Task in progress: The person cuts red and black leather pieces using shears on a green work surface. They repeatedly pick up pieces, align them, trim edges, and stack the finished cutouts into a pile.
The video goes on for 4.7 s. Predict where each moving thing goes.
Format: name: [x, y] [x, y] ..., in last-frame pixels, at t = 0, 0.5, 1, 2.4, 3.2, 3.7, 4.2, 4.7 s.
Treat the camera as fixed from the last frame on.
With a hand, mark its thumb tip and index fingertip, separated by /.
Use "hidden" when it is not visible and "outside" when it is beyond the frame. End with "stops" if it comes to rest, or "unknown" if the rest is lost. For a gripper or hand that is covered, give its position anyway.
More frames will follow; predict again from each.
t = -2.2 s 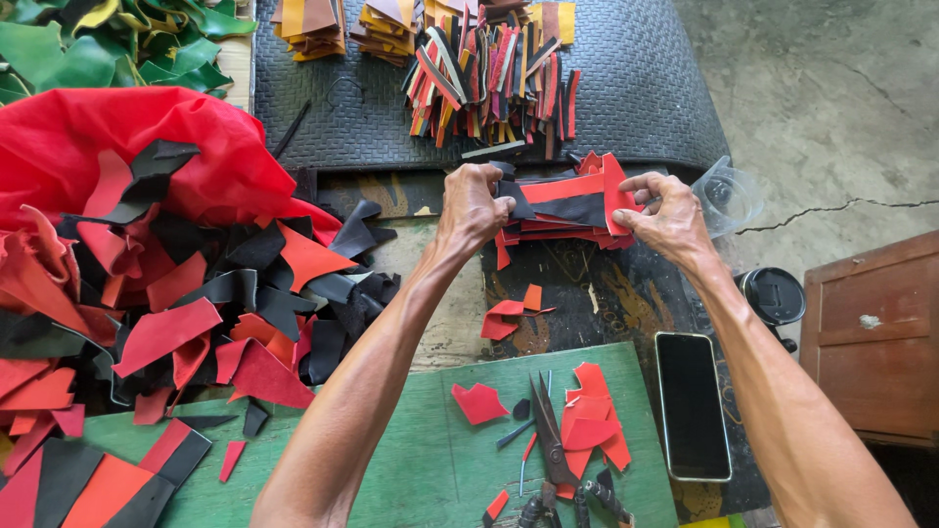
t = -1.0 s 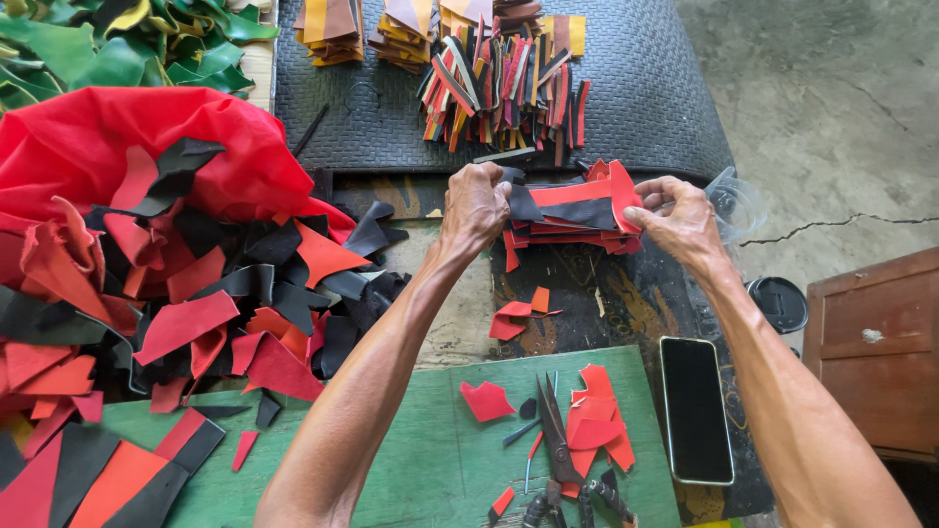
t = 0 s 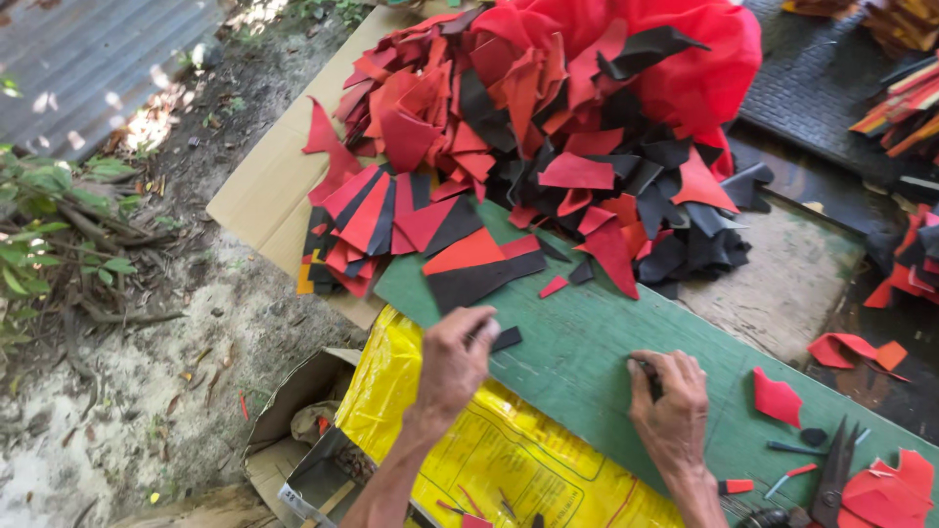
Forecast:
orange-red and black leather rectangle: [373, 214] [373, 214] hidden [367, 174] [631, 383] [632, 394] stops
pinkish-red and black leather rectangle: [355, 197] [355, 197] [354, 198] [500, 278] stops
left hand: [496, 327]/[493, 309] [448, 292]/[421, 262] [411, 203]/[402, 179] [369, 184]/[360, 190] [604, 427]/[612, 376] [605, 436]/[613, 374] stops
right hand: [633, 366]/[637, 357] [630, 363]/[636, 356] [629, 362]/[635, 356] [631, 370]/[636, 363] [626, 419]/[632, 389] [623, 416]/[630, 378] [623, 415]/[630, 373] [622, 411]/[631, 367]

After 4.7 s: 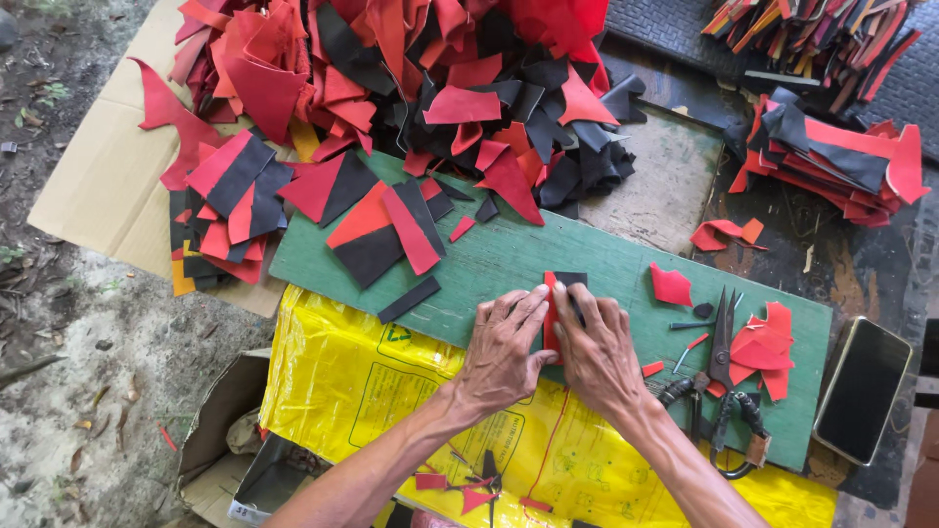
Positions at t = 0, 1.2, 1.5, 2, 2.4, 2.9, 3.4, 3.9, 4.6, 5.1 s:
orange-red and black leather rectangle: [563, 312] [560, 313] [562, 311] [566, 311] [565, 312] [562, 312] [574, 315] [574, 327] [592, 289] [591, 285]
left hand: [549, 357]/[546, 296] [549, 357]/[547, 296] [549, 357]/[547, 295] [552, 358]/[547, 295] [551, 358]/[548, 296] [549, 358]/[547, 298] [538, 352]/[551, 301] [553, 368]/[555, 289] [555, 332]/[572, 266] [555, 305]/[573, 259]
right hand: [559, 327]/[559, 283] [552, 324]/[557, 271] [557, 326]/[559, 273] [565, 338]/[565, 295] [562, 336]/[565, 295] [557, 323]/[559, 281] [588, 336]/[593, 310] [590, 402]/[600, 364] [586, 343]/[601, 305] [614, 318]/[617, 283]

